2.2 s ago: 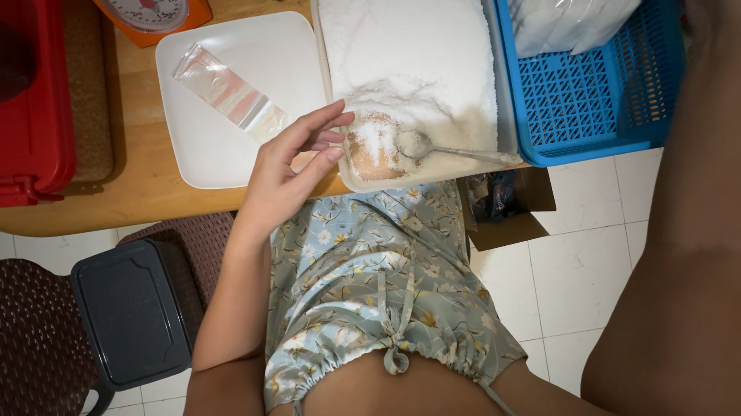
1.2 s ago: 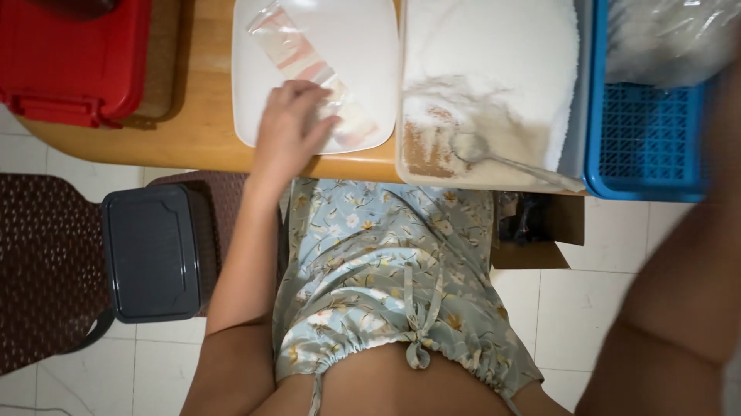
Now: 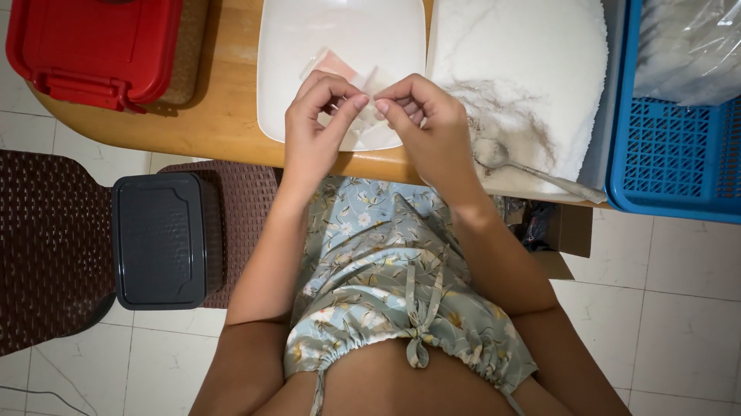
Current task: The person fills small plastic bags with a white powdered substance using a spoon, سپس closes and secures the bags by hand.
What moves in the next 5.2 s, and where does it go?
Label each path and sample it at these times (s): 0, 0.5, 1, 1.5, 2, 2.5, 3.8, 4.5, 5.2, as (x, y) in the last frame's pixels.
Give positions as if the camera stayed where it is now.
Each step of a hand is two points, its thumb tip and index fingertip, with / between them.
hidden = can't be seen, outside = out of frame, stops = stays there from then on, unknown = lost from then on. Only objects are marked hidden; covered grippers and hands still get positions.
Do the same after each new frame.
long clear plastic bag: (366, 90) (446, 69) (550, 111) (482, 261) (539, 239) (515, 197) (423, 197) (442, 209) (441, 206)
clear plastic bag: (330, 64) (330, 57) (345, 39) (334, 43) stops
folded pinkish bundle of plastic bags: (368, 127) (383, 119) stops
left hand: (364, 101)/(360, 103) (319, 81)/(313, 81) (322, 57)/(317, 48) (423, 272)/(422, 279) (471, 279)/(502, 253) (463, 194)/(474, 163) (432, 218)/(429, 167) (436, 185)/(438, 190) (429, 172)/(438, 180)
right hand: (378, 108)/(380, 107) (523, 54)/(532, 58) (577, 160)/(595, 178) (504, 270)/(503, 271) (522, 222)/(540, 217) (601, 211)/(477, 166) (440, 188)/(425, 188) (476, 162)/(454, 161) (473, 174)/(458, 161)

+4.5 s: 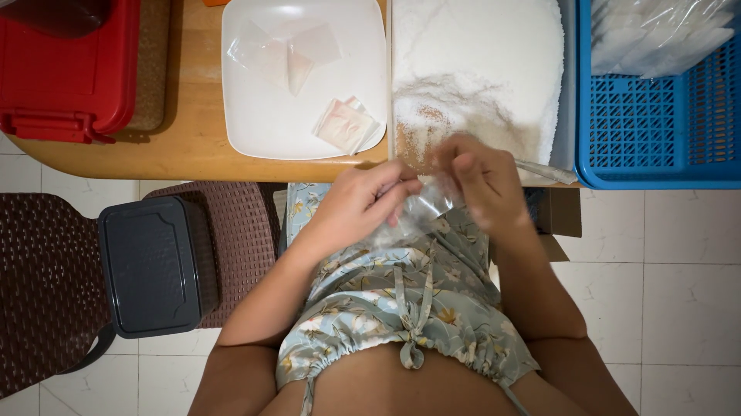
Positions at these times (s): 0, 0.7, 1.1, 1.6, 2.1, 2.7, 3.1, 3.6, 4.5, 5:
long clear plastic bag: (417, 208) (414, 205) (421, 203) (422, 194) (422, 202) (416, 210) (415, 210) (416, 206) (442, 203) (450, 194)
left hand: (411, 184)/(414, 188) (402, 172)/(413, 179) (406, 174)/(415, 180) (420, 190)/(420, 180) (422, 189)/(421, 193) (413, 180)/(417, 193) (416, 187)/(413, 187) (420, 198)/(420, 197) (413, 215)/(405, 213) (422, 209)/(426, 205)
right hand: (447, 157)/(429, 159) (445, 170)/(432, 158) (452, 153)/(444, 173) (436, 172)/(444, 187) (431, 194)/(432, 163) (436, 188)/(433, 165) (428, 184)/(434, 185) (421, 202)/(431, 176) (470, 176)/(474, 165) (476, 180)/(485, 172)

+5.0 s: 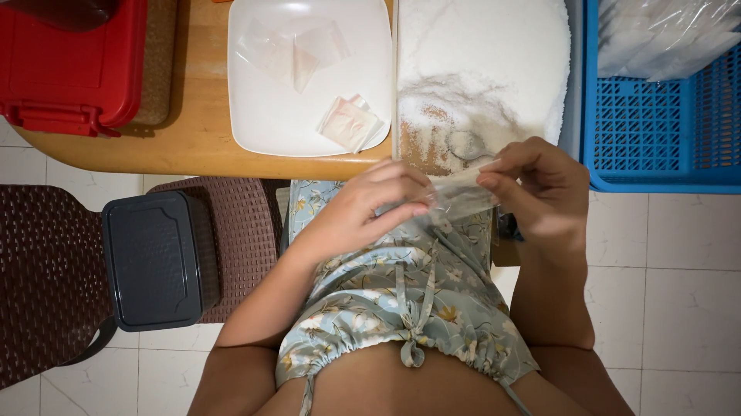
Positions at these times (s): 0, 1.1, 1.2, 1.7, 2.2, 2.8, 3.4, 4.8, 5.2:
long clear plastic bag: (454, 194) (452, 196) (452, 199) (439, 197) (446, 189) (443, 195) (447, 194) (348, 90) (345, 90)
left hand: (425, 208)/(429, 204) (412, 219)/(400, 205) (410, 218)/(399, 210) (401, 209)/(398, 205) (401, 199)/(406, 196) (399, 200)/(405, 197) (403, 215)/(404, 205) (428, 143)/(425, 108) (457, 155)/(434, 127)
right hand: (481, 180)/(490, 172) (524, 158)/(546, 157) (526, 160)/(549, 159) (522, 165)/(534, 160) (518, 161)/(532, 153) (511, 166)/(525, 157) (515, 161)/(528, 156) (442, 120)/(467, 111) (450, 120)/(457, 116)

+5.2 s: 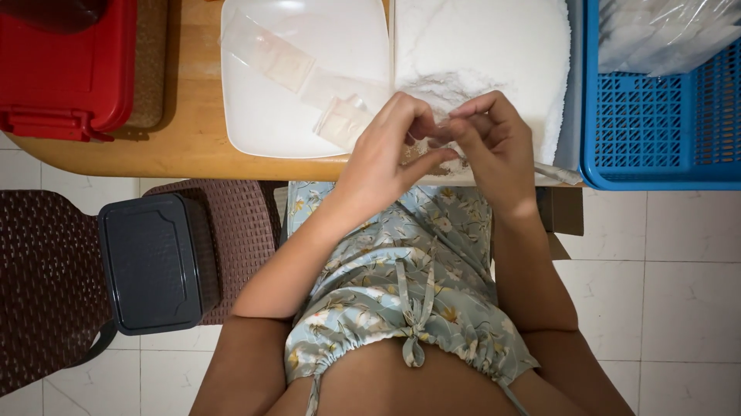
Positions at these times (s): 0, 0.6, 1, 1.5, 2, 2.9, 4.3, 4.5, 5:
metal spoon: (542, 170) (542, 170) (542, 170) (542, 170) (542, 170) (511, 149) (531, 164) (532, 155) (531, 151)
left hand: (456, 155)/(432, 126) (439, 134)/(430, 135) (421, 138)/(423, 124) (428, 128)/(427, 120) (427, 122)/(429, 114) (432, 128)/(432, 122) (441, 116)/(444, 114) stops
right hand: (448, 119)/(455, 115) (444, 130)/(454, 120) (446, 126)/(447, 126) (541, 159)/(584, 138) (536, 198)/(567, 168) (550, 156)/(555, 157) (555, 171)/(550, 175) (559, 161)/(547, 165) (569, 168)/(560, 166)

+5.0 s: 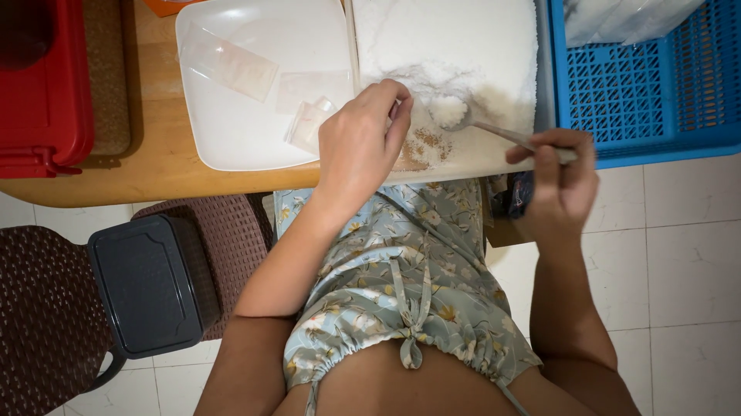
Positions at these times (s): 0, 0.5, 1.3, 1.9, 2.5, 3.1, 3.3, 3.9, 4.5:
metal spoon: (496, 131) (500, 142) (469, 134) (466, 124) (393, 108) (538, 117) (528, 156) (510, 130) (499, 128)
long clear plastic bag: (307, 89) (309, 89) (306, 89) (305, 88) (276, 89) (301, 83) (307, 84) stops
left hand: (404, 99)/(405, 100) (408, 103)/(406, 101) (409, 99)/(410, 100) (410, 92)/(408, 98) (346, 77)/(344, 70) (391, 85)/(388, 84) (399, 87)/(396, 85) (397, 88)/(395, 88) (393, 88)/(391, 89)
right hand: (544, 142)/(535, 141) (568, 162)/(563, 151) (513, 148)/(504, 142) (507, 137)/(497, 132) (417, 141)/(404, 130) (601, 135)/(603, 126) (587, 138)/(581, 148) (552, 127)/(556, 126) (556, 142)/(554, 134)

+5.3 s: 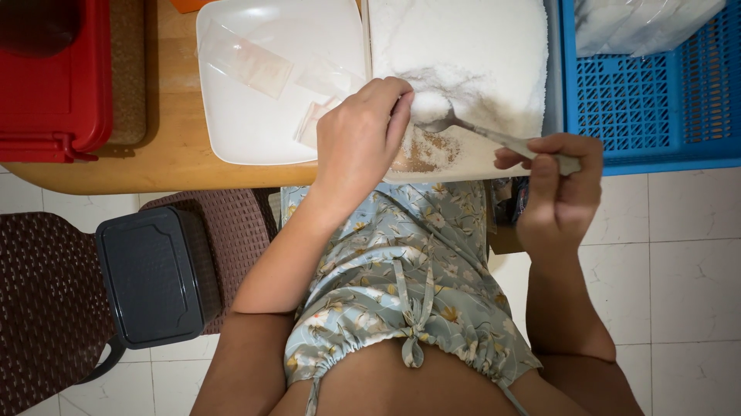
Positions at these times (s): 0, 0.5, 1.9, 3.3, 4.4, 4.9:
metal spoon: (486, 133) (466, 133) (539, 160) (496, 137) (429, 118) (538, 137)
left hand: (404, 97)/(406, 93) (415, 97)/(412, 97) (407, 96)/(407, 94) (410, 95)/(407, 95) (382, 79)/(381, 76) (401, 90)/(398, 89)
right hand: (538, 156)/(542, 144) (503, 150)/(505, 138) (590, 146)/(589, 153) (559, 154)/(559, 145) (459, 150)/(452, 143) (588, 152)/(592, 148)

